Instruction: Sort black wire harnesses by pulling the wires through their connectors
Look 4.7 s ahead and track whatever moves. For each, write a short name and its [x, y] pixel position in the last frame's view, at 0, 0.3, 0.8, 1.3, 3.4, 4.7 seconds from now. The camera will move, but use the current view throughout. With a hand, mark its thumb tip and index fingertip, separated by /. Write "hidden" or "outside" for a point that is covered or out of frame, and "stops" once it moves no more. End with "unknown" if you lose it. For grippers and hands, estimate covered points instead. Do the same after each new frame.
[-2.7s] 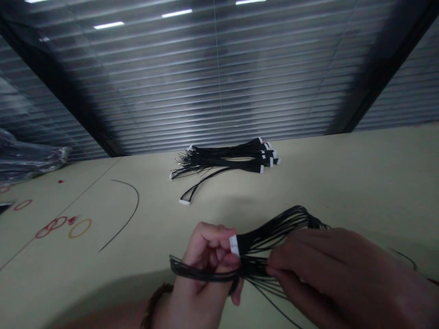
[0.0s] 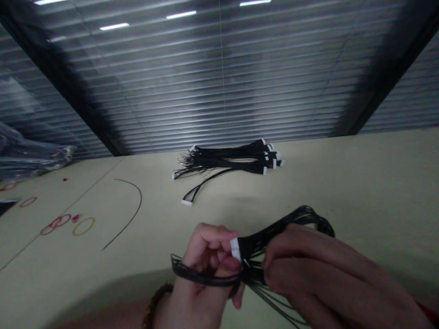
black wire harness with white connectors: [259, 252] [259, 253] [260, 256] [261, 258] [259, 235] [258, 255]
left hand: [234, 254]/[239, 243] [234, 256]/[241, 244] [233, 262]/[240, 248] [234, 263]/[238, 249] [227, 234]/[230, 229] [241, 250]/[248, 244]
right hand: [284, 273]/[266, 289] [274, 267]/[260, 277] [307, 280]/[271, 268] [287, 275]/[272, 284] [314, 242]/[323, 254] [274, 256]/[267, 252]

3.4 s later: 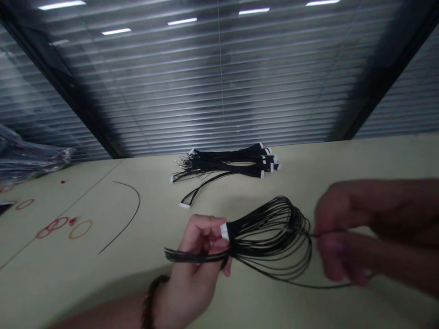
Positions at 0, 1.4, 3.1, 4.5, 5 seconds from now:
black wire harness with white connectors: [255, 238] [254, 256] [265, 163] hidden hidden
left hand: [225, 237]/[228, 231] [237, 253]/[245, 246] [280, 190]/[279, 175] unknown
right hand: [308, 244]/[316, 255] [269, 257]/[262, 254] outside unknown

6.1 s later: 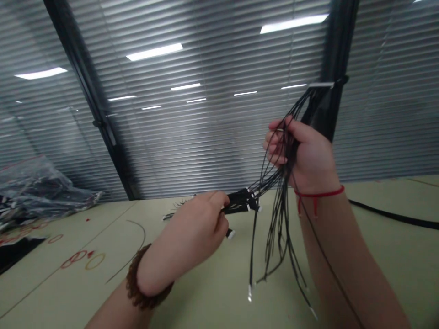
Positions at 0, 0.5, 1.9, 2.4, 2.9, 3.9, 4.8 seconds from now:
black wire harness with loose wire ends: [287, 169] [273, 154] [208, 185] [201, 194] [199, 204] [200, 202] [201, 208]
left hand: [222, 212]/[228, 216] [173, 179]/[170, 182] [177, 186]/[176, 183] [198, 171]/[197, 175] [207, 176]/[197, 176] [209, 182]/[206, 186] [212, 184]/[211, 187]
right hand: [285, 119]/[273, 127] [256, 134]/[244, 150] [212, 185]/[218, 199] [206, 199]/[210, 201] [200, 202]/[209, 211] [201, 189]/[206, 189] [198, 197]/[216, 211]

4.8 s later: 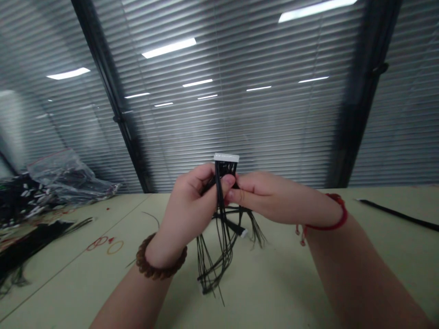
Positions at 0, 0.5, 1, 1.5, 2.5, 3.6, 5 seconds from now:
black wire harness with loose wire ends: [224, 206] [220, 211] [221, 211] [222, 217] [222, 208] [185, 186] [220, 207]
left hand: [236, 182]/[235, 184] [225, 171]/[223, 177] [233, 171]/[224, 175] [223, 171]/[222, 179] [220, 167]/[218, 169] [164, 146]/[164, 149] [227, 185]/[222, 180]
right hand: [221, 194]/[239, 210] [226, 188]/[240, 202] [229, 188]/[232, 201] [238, 172]/[238, 186] [227, 212]/[229, 201] [259, 188]/[268, 196] [248, 184]/[260, 190]

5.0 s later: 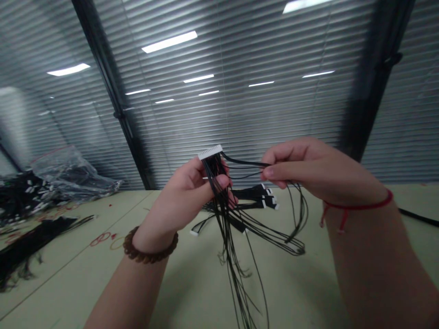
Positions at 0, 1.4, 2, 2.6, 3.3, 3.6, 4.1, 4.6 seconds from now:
black wire harness with loose wire ends: [226, 201] [232, 200] [225, 196] [232, 192] [221, 193] [219, 191] [229, 165] [220, 196]
left hand: [235, 178]/[229, 172] [244, 173]/[238, 169] [234, 166]/[231, 169] [239, 167]/[231, 164] [228, 165]/[229, 165] [212, 177]/[221, 174] [189, 171]/[198, 173] [223, 163]/[219, 179]
right hand: [257, 176]/[271, 183] [247, 185]/[257, 187] [246, 176]/[247, 177] [242, 176]/[237, 177] [245, 171]/[244, 174] [249, 171]/[246, 172] [252, 165]/[249, 158] [235, 174]/[242, 191]

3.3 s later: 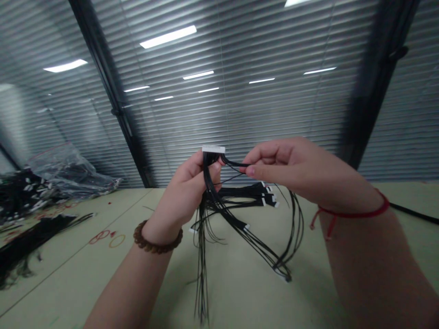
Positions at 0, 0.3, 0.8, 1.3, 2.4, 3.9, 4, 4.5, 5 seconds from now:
black wire harness with loose wire ends: [216, 194] [215, 191] [226, 164] [214, 197] [245, 194] [182, 197] [200, 207] [216, 211] [217, 218]
left hand: [224, 164]/[224, 165] [208, 177]/[217, 173] [185, 171]/[194, 172] [217, 162]/[214, 180] [208, 174]/[209, 163] unknown
right hand: [241, 172]/[241, 174] [245, 170]/[243, 172] [248, 165]/[246, 157] [230, 175]/[238, 191] [232, 161]/[232, 169] [245, 149]/[242, 147] [232, 159]/[228, 156] [223, 159]/[217, 160] [221, 153]/[225, 165]

